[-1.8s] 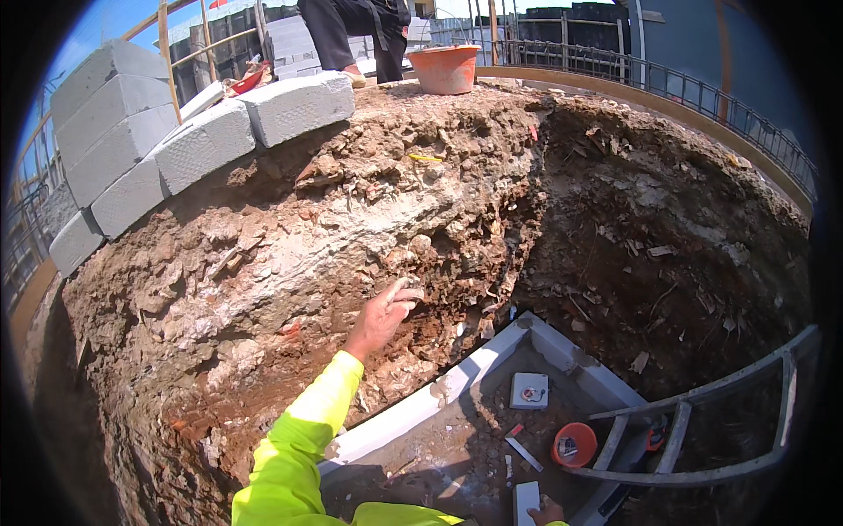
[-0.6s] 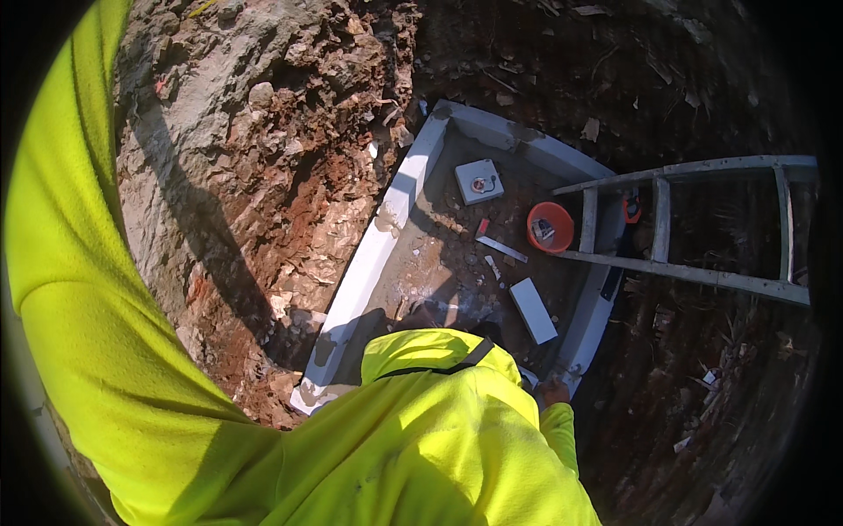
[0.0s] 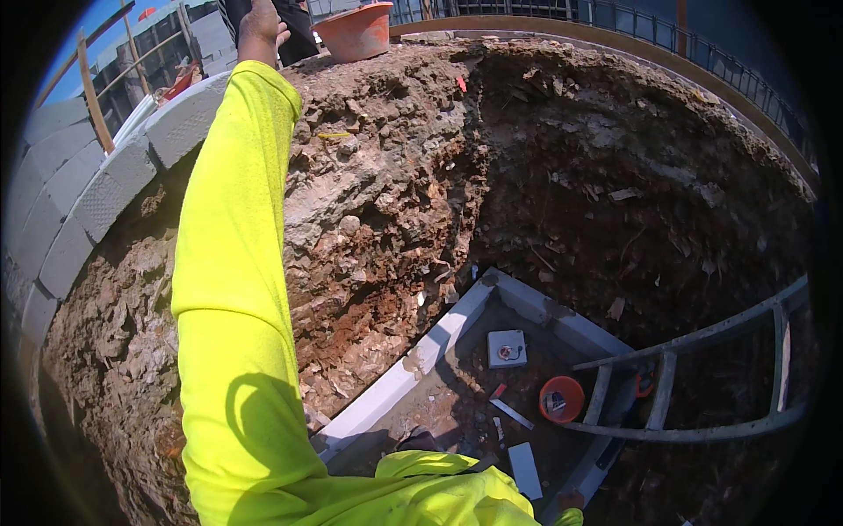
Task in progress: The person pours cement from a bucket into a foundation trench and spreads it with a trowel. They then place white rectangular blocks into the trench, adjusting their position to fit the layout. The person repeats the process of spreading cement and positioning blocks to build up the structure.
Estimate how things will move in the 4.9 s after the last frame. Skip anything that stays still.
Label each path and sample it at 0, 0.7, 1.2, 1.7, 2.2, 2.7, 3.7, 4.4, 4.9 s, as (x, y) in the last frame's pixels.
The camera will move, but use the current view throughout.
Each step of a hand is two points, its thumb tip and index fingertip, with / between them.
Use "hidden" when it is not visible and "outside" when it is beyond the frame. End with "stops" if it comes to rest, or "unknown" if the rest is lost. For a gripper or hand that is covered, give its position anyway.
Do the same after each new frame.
orange bucket of grey mortar: (354, 32) (343, 15) (272, 52) (353, 270) (425, 448) (428, 461) (420, 466) stops
wooden-handled trowel: hidden hidden hidden hidden hidden hidden outside (293, 520) (433, 416)
left hand: outside outside outside/(331, 4) (283, 109)/(330, 138) (431, 451)/(429, 449) (431, 478)/(424, 480) outside outside (415, 483)/(399, 475)
right hand: (558, 493)/(567, 487) (506, 497)/(515, 492) (506, 491)/(518, 485) (504, 504)/(511, 495) outside outside/(487, 523) (543, 513)/(547, 508) (412, 517)/(412, 509) (437, 450)/(439, 441)

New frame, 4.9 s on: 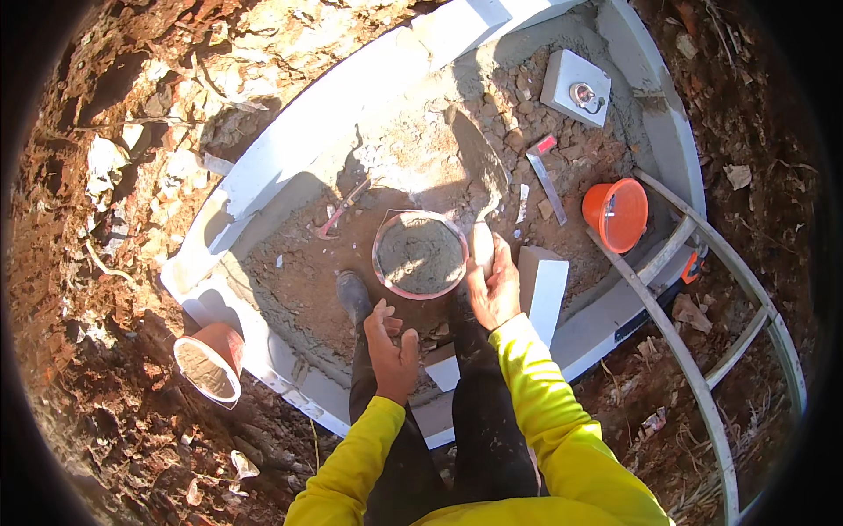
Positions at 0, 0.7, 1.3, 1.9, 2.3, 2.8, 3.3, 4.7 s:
orange bucket of grey mortar: (420, 254) (435, 250) (433, 247) (432, 246) (446, 240) stops
wooden-handled trowel: (485, 178) (469, 270) (446, 279) (497, 185) (455, 278) (473, 266) (482, 223) (516, 193)
left hand: (412, 330)/(384, 303) (388, 263)/(387, 264) (385, 263)/(386, 264) (387, 262)/(388, 268) (412, 255)/(410, 265) (397, 254)/(396, 264) (399, 255)/(399, 262) (389, 252)/(391, 260)
right hand: (471, 264)/(480, 241) (476, 291)/(485, 281) (462, 320)/(464, 313) (506, 229)/(512, 212) (461, 298)/(467, 288) (483, 304)/(484, 293) (508, 251)/(511, 237) (522, 237)/(530, 232)

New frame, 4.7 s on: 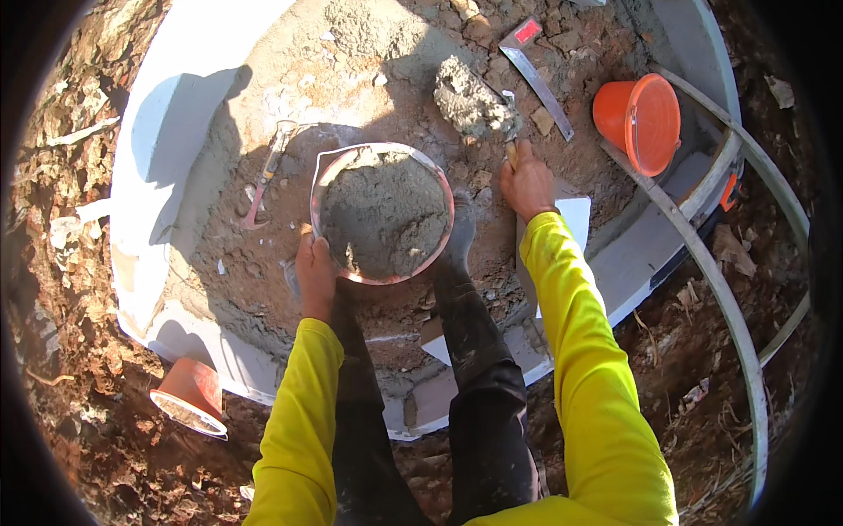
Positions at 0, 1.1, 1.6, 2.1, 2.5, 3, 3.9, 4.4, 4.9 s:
orange bucket of grey mortar: (382, 214) (373, 216) (379, 213) (388, 211) (380, 205) (363, 219) (395, 198) (396, 203) (319, 219)
wooden-handled trowel: (482, 108) (448, 250) (424, 192) (413, 213) (371, 244) outside (419, 162) (392, 244) (536, 152)
left hand: (320, 240)/(326, 248) (315, 242)/(320, 251) (326, 237)/(327, 247) (351, 240)/(352, 247) (328, 235)/(333, 240) (312, 245)/(317, 248) (352, 223)/(351, 234) (329, 215)/(329, 225) (259, 242)/(259, 255)
right hand: (504, 171)/(515, 162) (464, 305)/(468, 295) (473, 240)/(476, 227) (450, 245)/(448, 230) (426, 299)/(426, 288) (399, 72)/(407, 65) (459, 219)/(459, 200) (406, 289)/(406, 277) (497, 220)/(510, 212)

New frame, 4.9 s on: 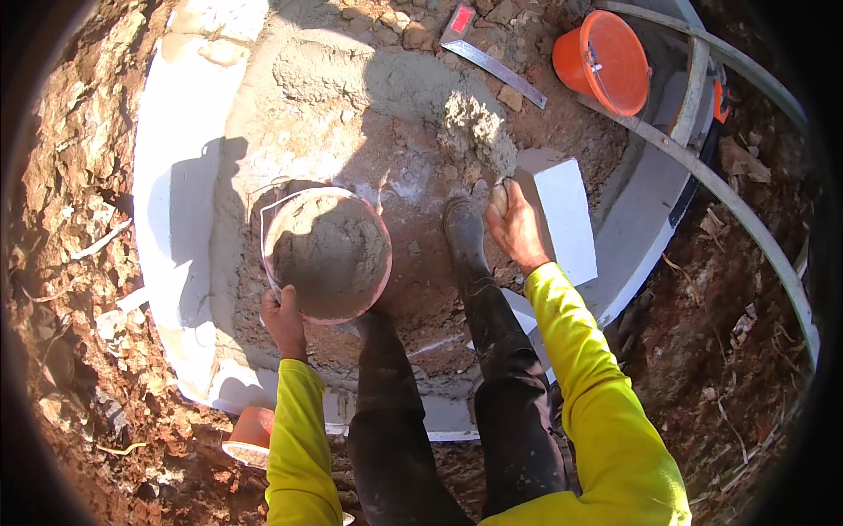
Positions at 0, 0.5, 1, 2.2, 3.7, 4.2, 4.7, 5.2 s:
orange bucket of grey mortar: (327, 255) (283, 298) (287, 297) (280, 305) (280, 305) (280, 305) (280, 305) hidden
wooden-handled trowel: (482, 141) (464, 123) (306, 75) (324, 264) (300, 321) (300, 321) hidden hidden
left hand: (286, 287)/(288, 298) (270, 339)/(277, 341) (277, 341)/(285, 343) (305, 378)/(301, 371) (303, 495)/(263, 479) unknown
right hand: (492, 208)/(502, 196) (459, 140)/(450, 152) (313, 116)/(329, 110) (365, 307)/(367, 285) (564, 309)/(574, 288) unknown

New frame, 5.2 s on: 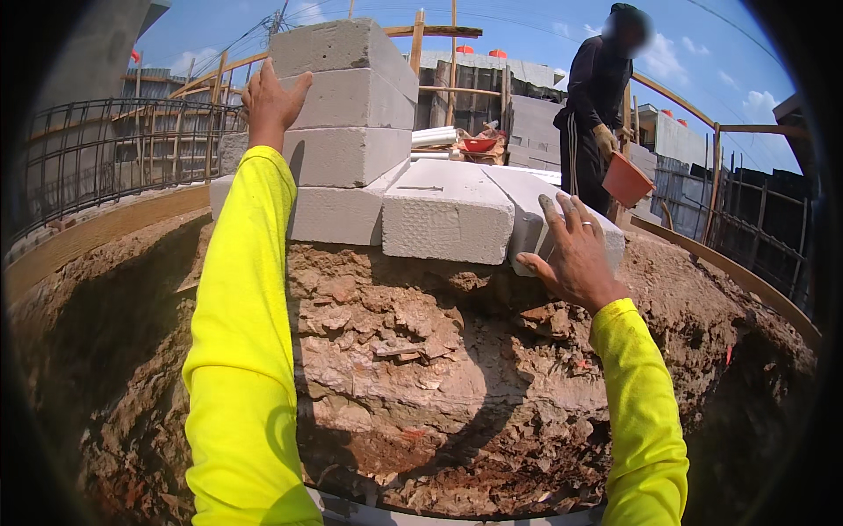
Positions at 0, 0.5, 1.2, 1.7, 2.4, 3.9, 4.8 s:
long white rectangular block: (342, 51) (365, 53) (414, 54) (403, 71) (395, 65) (611, 162) (671, 328)
left hand: (308, 77)/(265, 61) (304, 46)/(255, 51) (391, 94)/(332, 47) (360, 81)/(320, 51) (306, 61)/(316, 48) (467, 136)/(473, 127) (547, 325)/(557, 270)
right hand: (523, 259)/(544, 201) (513, 269)/(540, 207) (496, 154)/(514, 94) (470, 111)/(480, 38) (465, 90)/(475, 6) (686, 317)/(699, 276) outside/(709, 524)

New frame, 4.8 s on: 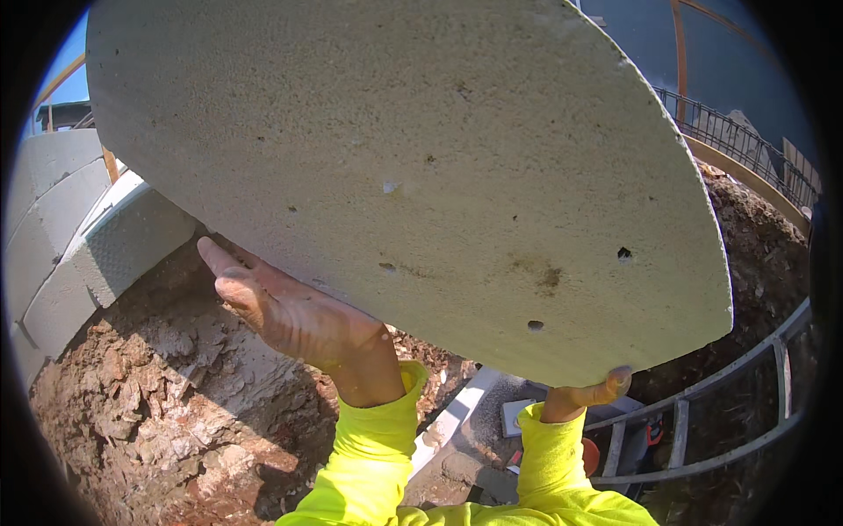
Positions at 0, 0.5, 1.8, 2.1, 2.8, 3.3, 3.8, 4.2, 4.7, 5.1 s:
long white rectangular block: (415, 178) (621, 374) (492, 506) (489, 497) (478, 494) (479, 491) (483, 483) stops
left hand: (209, 282)/(220, 207) (462, 340)/(521, 274) (476, 503)/(484, 506) (474, 497)/(482, 499) (458, 492)/(465, 493) (453, 487)/(455, 490) (457, 476)/(466, 463) (458, 468)/(470, 458) (456, 470)/(475, 458) (460, 465)/(477, 456)
right hand: (617, 385)/(624, 325) (722, 418)/(722, 379) (572, 514)/(585, 509) (569, 505)/(576, 501) (549, 503)/(559, 499) (543, 502)/(553, 500) (534, 505)/(552, 496) (530, 518)/(552, 498) stops

